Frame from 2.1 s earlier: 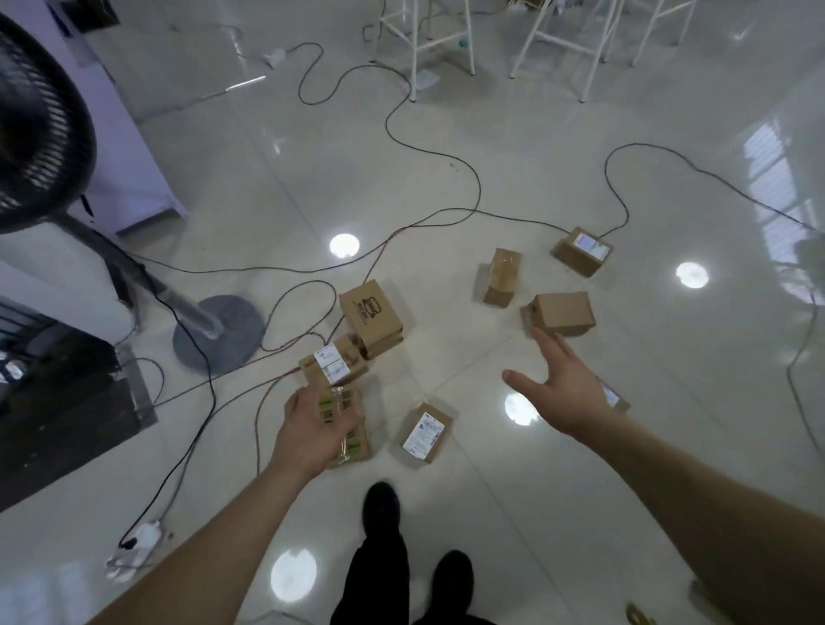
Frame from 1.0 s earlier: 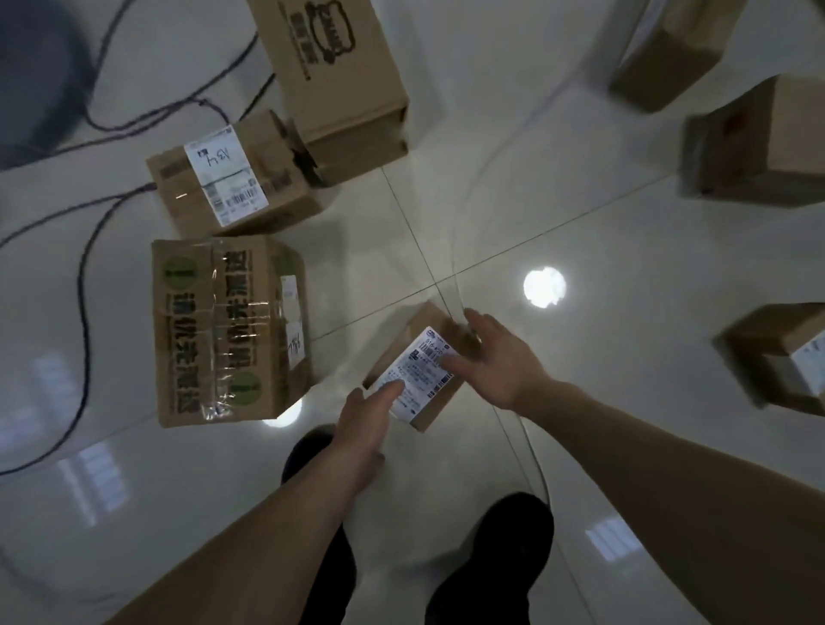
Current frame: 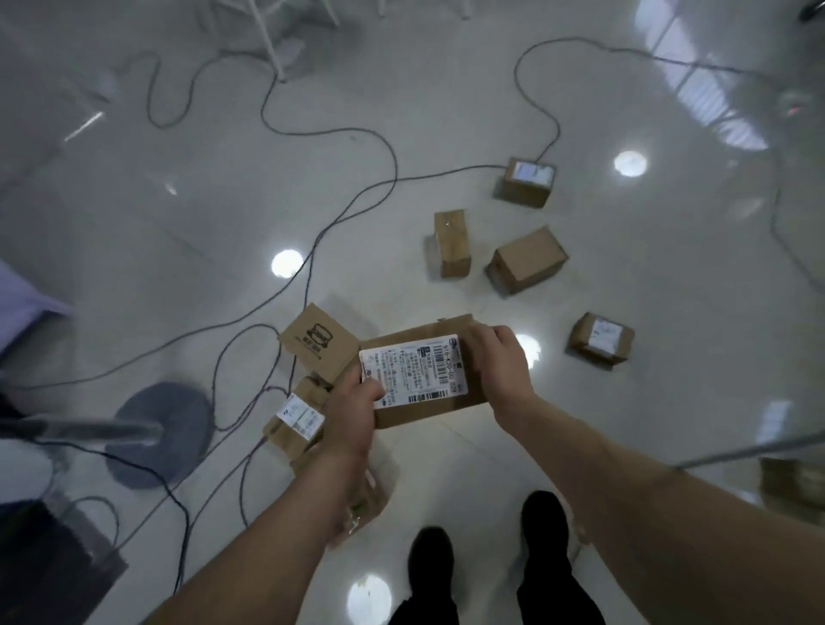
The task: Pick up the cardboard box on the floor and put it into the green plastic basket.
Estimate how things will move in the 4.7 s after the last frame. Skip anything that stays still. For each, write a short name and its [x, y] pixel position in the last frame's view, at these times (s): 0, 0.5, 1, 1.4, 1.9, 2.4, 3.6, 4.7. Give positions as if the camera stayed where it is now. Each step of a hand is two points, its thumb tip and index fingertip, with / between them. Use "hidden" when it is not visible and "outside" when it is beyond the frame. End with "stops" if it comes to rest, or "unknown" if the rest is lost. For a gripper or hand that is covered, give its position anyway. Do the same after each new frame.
flat cardboard box with large white label: [420, 371] outside hidden hidden hidden hidden hidden hidden
left hand: [379, 388]/[399, 364] outside unknown

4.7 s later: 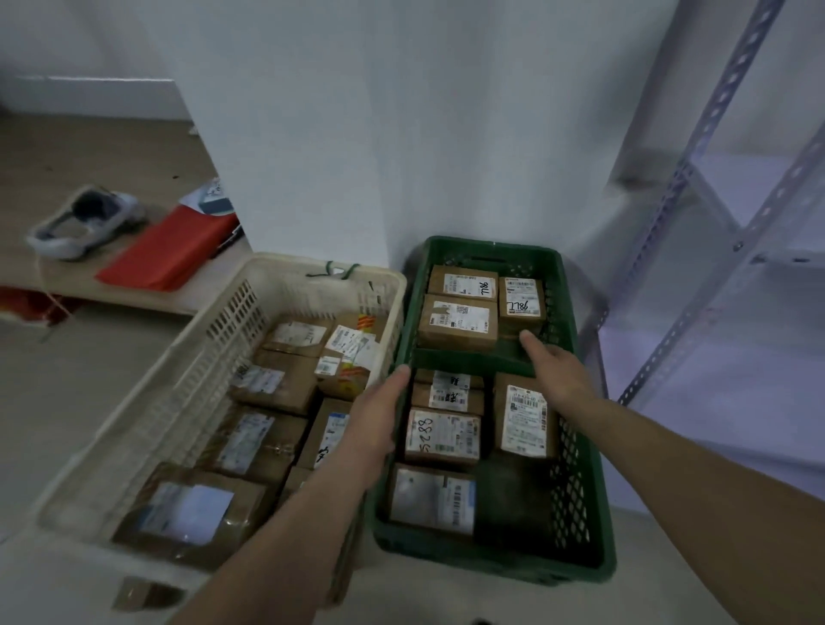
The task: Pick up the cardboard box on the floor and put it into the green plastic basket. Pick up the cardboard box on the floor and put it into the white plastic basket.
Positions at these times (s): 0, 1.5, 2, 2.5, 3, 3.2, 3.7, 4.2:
small cardboard box marked 7786: [144, 594] [144, 594] [144, 594] [144, 594] [144, 594] [144, 594] [144, 594] [113, 589]
left hand: [409, 367]/[419, 378] outside outside outside outside outside [61, 619]/outside [58, 619]/[72, 617]
right hand: [523, 329]/[516, 357] outside outside outside outside/[0, 515] [11, 548]/[55, 520] [114, 530]/[147, 500] [107, 559]/[125, 572]

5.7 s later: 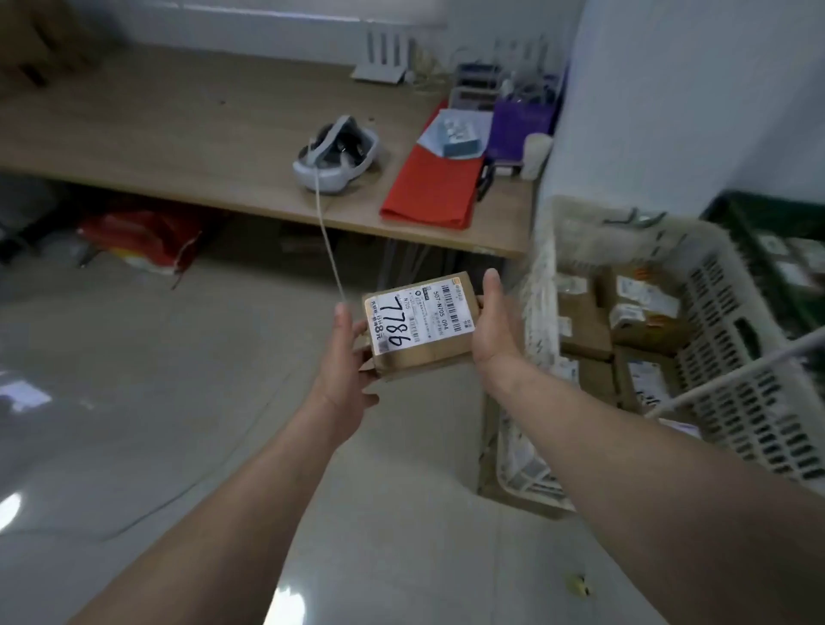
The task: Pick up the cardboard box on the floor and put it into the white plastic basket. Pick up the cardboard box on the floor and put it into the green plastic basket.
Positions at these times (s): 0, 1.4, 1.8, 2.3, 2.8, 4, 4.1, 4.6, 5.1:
small cardboard box marked 7786: [421, 325] outside outside outside outside outside outside outside hidden
left hand: [341, 307]/[379, 316] outside outside outside outside outside outside outside/[698, 491] unknown
right hand: [487, 263]/[457, 311] outside outside outside outside outside outside outside outside

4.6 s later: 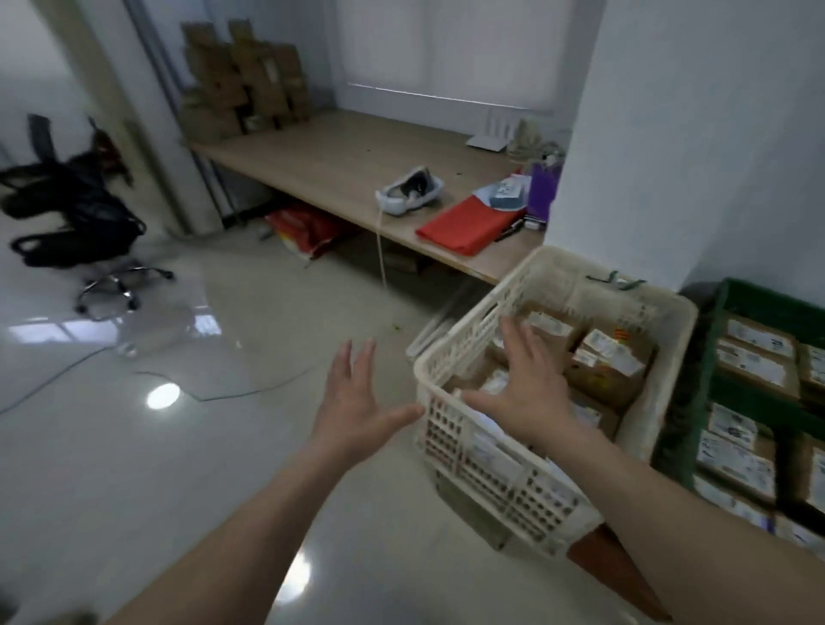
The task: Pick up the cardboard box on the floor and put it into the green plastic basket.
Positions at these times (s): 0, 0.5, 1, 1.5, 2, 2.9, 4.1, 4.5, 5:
left hand: [422, 401]/[365, 337] [46, 492]/outside outside outside outside outside outside outside outside
right hand: [458, 388]/[504, 311] [174, 404]/[208, 315] [45, 392]/[82, 330] outside outside outside outside outside outside

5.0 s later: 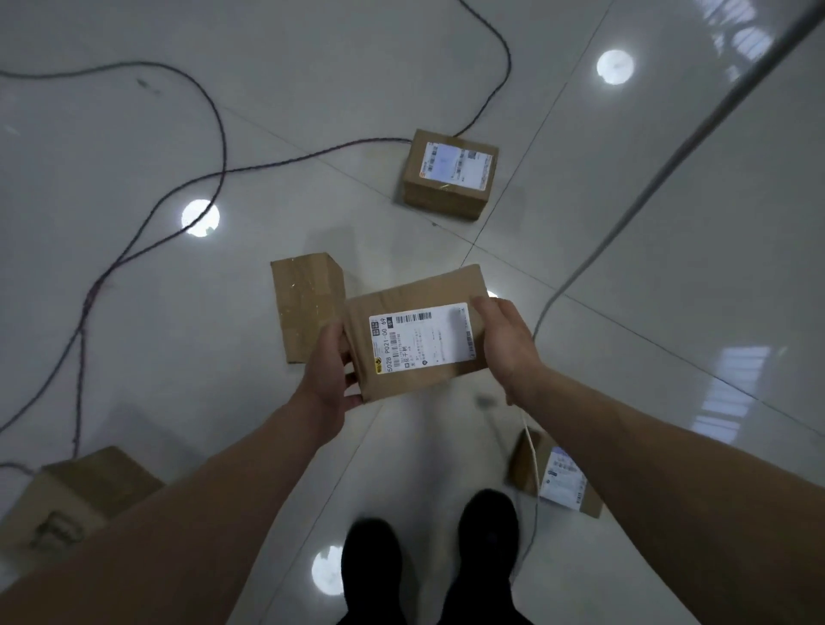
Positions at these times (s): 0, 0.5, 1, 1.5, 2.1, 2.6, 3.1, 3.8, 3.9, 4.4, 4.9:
larger cardboard box with yellow-cornered label: [419, 334] outside hidden hidden hidden hidden hidden hidden hidden hidden hidden

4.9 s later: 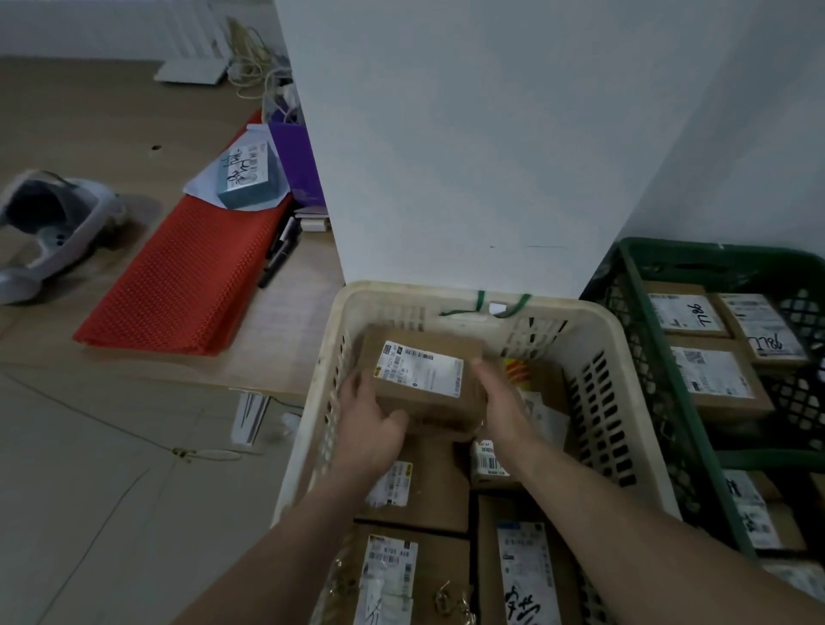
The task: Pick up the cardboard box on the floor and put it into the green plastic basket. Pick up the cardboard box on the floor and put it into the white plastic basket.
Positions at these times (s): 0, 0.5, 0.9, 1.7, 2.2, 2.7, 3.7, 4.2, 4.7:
left hand: [401, 412]/[382, 363] [399, 424]/[385, 375] [362, 403]/[345, 360] outside unknown
right hand: [468, 351]/[455, 358] [463, 353]/[450, 360] [554, 301]/[525, 314] outside unknown

